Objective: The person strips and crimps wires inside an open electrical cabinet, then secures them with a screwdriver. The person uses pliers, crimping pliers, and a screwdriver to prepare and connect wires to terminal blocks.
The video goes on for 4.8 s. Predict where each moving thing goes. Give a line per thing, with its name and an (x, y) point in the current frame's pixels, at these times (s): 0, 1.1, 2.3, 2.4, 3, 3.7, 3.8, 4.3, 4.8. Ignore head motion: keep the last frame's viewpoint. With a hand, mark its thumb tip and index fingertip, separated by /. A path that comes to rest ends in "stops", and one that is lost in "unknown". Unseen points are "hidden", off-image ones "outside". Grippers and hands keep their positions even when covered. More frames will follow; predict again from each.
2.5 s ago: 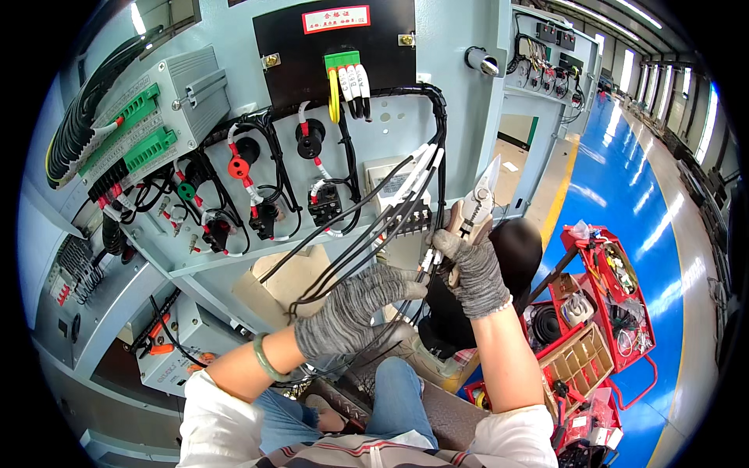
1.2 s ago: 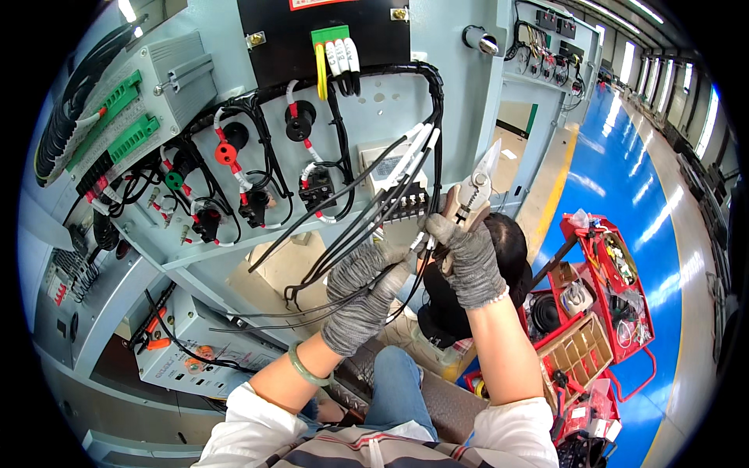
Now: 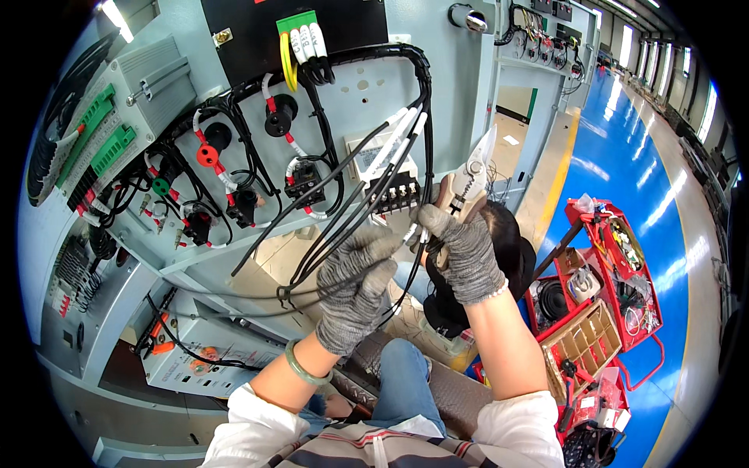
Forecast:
metal snips with beige and brown handles: (469, 181) (515, 188) (494, 144) (497, 146) (513, 166) (507, 139) (508, 142) (469, 151) (462, 175)
bunch of black wires with white sleeves: (392, 254) (410, 209) (417, 201) (417, 202) (418, 216) (422, 211) stops
left hand: (392, 262)/(390, 243) (407, 230)/(408, 213) (411, 221)/(411, 202) (412, 221)/(411, 201) (410, 219)/(413, 202) (412, 223)/(399, 210) (409, 221)/(393, 216) (409, 217)/(402, 206) (407, 203)/(410, 193)
right hand: (427, 208)/(427, 198) (438, 217)/(450, 181) (429, 166)/(447, 142) (430, 166)/(446, 140) (433, 220)/(449, 151) (439, 173)/(454, 145) (436, 179)/(451, 147) (419, 167)/(435, 109) (415, 171)/(433, 125)

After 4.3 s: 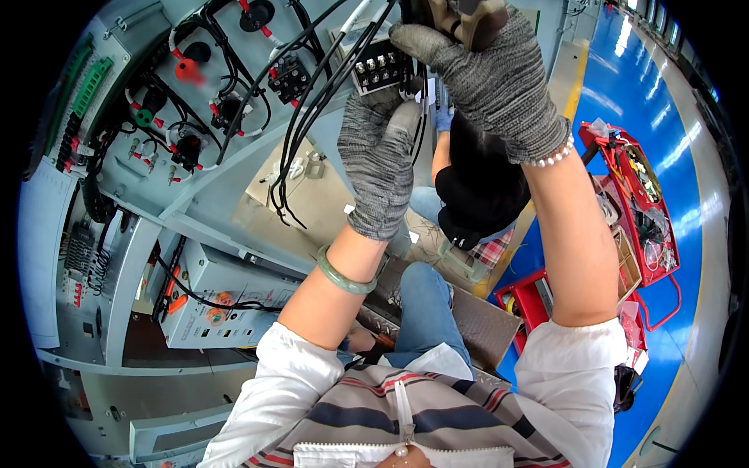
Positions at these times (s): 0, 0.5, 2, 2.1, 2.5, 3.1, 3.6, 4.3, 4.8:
metal snips with beige and brown handles: (459, 14) (454, 33) (515, 165) (519, 160) (498, 115) (492, 111) (485, 106) (529, 144) (529, 128)
bunch of black wires with white sleeves: (418, 84) (421, 86) (400, 91) (398, 90) (422, 91) (433, 101) (418, 110) (433, 117) (424, 110)
left hand: (408, 102)/(401, 95) (403, 85)/(406, 80) (407, 98)/(413, 94) (408, 98)/(413, 92) (419, 111)/(417, 99) (422, 123)/(419, 105) (420, 122)/(423, 114) (413, 115)/(419, 101) (401, 97)/(411, 92)
right hand: (406, 31)/outside (400, 29)/outside (508, 196)/(506, 170) (514, 191)/(512, 166) (526, 148)/(523, 101) (520, 145)/(532, 88) (515, 131)/(534, 78) (527, 171)/(525, 117) (503, 161)/(501, 147)

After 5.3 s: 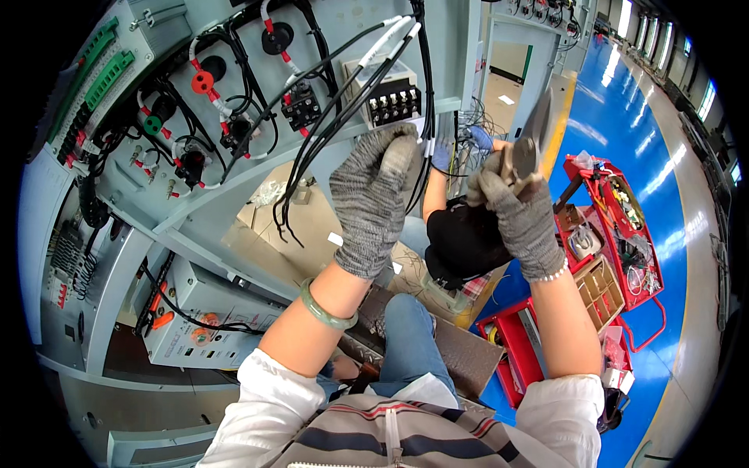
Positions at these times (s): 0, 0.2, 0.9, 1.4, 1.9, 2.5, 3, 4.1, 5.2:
metal snips with beige and brown handles: (524, 158) (503, 136) (468, 77) (462, 74) (461, 75) (460, 70) (497, 81) (429, 67) (542, 92)
bunch of black wires with white sleeves: (424, 143) (426, 142) (419, 136) (412, 169) (404, 168) (394, 153) (389, 139) (391, 131) (384, 121)
left hand: (403, 141)/(408, 135) (405, 143)/(407, 134) (433, 140)/(430, 137) (401, 177)/(407, 164) (401, 188)/(403, 166) (396, 159)/(397, 147) (396, 151)/(396, 141) (385, 132)/(386, 131) (382, 124)/(389, 124)
right hand: (484, 175)/(484, 176) (460, 156)/(460, 156) (424, 107)/(438, 107) (417, 109)/(435, 110) (415, 106)/(433, 116) (416, 106)/(431, 106) (431, 113)/(446, 87) (363, 71)/(377, 20) (499, 131)/(496, 122)

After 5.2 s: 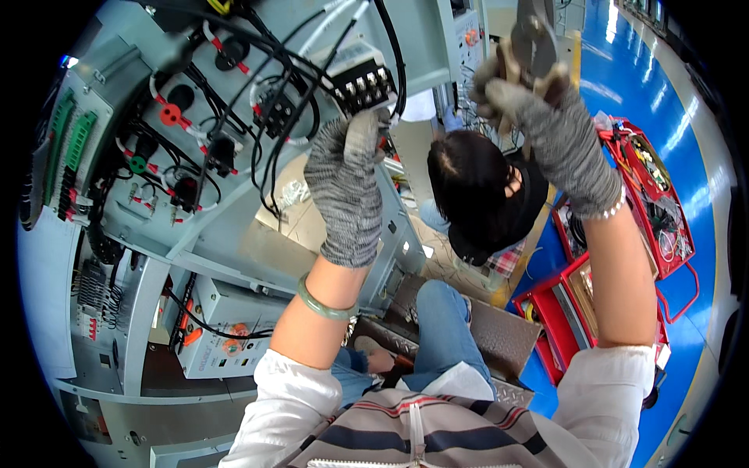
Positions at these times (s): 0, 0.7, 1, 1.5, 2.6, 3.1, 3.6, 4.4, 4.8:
metal snips with beige and brown handles: (535, 49) (483, 148) (476, 130) (449, 115) (476, 117) (520, 175) (552, 162) (506, 127) (432, 100)
bunch of black wires with white sleeves: (365, 113) (369, 131) (375, 137) (384, 137) (381, 143) (392, 143) (408, 141) (398, 142) (399, 142)
left hand: (361, 118)/(373, 115) (371, 131)/(390, 134) (376, 138)/(387, 127) (394, 152)/(390, 130) (373, 148)/(384, 136) (396, 156)/(388, 130) (405, 146)/(405, 130) (418, 141)/(418, 123) (425, 143)/(417, 123)
right hand: (495, 102)/(490, 92) (501, 166)/(493, 140) (514, 156)/(499, 118) (484, 134)/(499, 93) (528, 131)/(525, 78) (513, 232)/(510, 202) (518, 215)/(515, 204) (512, 171)/(504, 129) (477, 137)/(464, 85)

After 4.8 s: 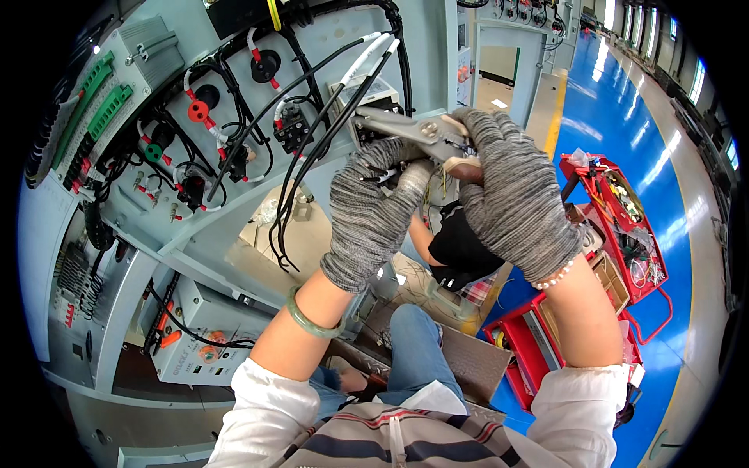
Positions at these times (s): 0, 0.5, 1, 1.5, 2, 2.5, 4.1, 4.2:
metal snips with beige and brown handles: (433, 135) (408, 143) (406, 144) (422, 138) (462, 113) (514, 127) (412, 147) (411, 147)
bunch of black wires with white sleeves: (400, 167) (399, 173) (394, 175) (406, 170) (423, 172) (415, 171) (397, 182) (396, 182)
left hand: (423, 171)/(417, 153) (420, 180)/(414, 163) (417, 178)/(416, 163) (430, 168)/(430, 152) (431, 178)/(430, 163) (423, 177)/(430, 161) (424, 176)/(420, 161) (424, 177)/(420, 161)
right hand: (467, 168)/(461, 125) (449, 173)/(444, 117) (439, 173)/(447, 125) (447, 174)/(442, 149) (458, 174)/(460, 155) (449, 166)/(458, 128) (449, 170)/(441, 106) (449, 170)/(441, 106)

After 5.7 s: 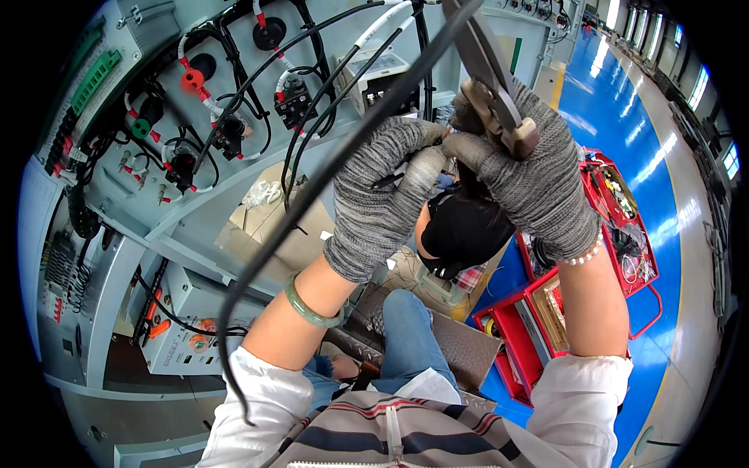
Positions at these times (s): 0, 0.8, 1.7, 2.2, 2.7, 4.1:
metal snips with beige and brown handles: (494, 91) (464, 153) (434, 106) (417, 122) (422, 122) (442, 111)
bunch of black wires with white sleeves: (431, 143) (414, 157) (429, 139) (425, 148) (423, 149) (447, 150)
left hand: (441, 160)/(441, 138) (399, 152)/(403, 140) (439, 152)/(435, 132) (440, 155)/(433, 150) (439, 157)/(430, 136) (435, 162)/(438, 138)
right hand: (454, 146)/(467, 107) (484, 171)/(484, 133) (474, 140)/(470, 93) (461, 153)/(454, 92) (458, 156)/(467, 121) (460, 169)/(477, 162)

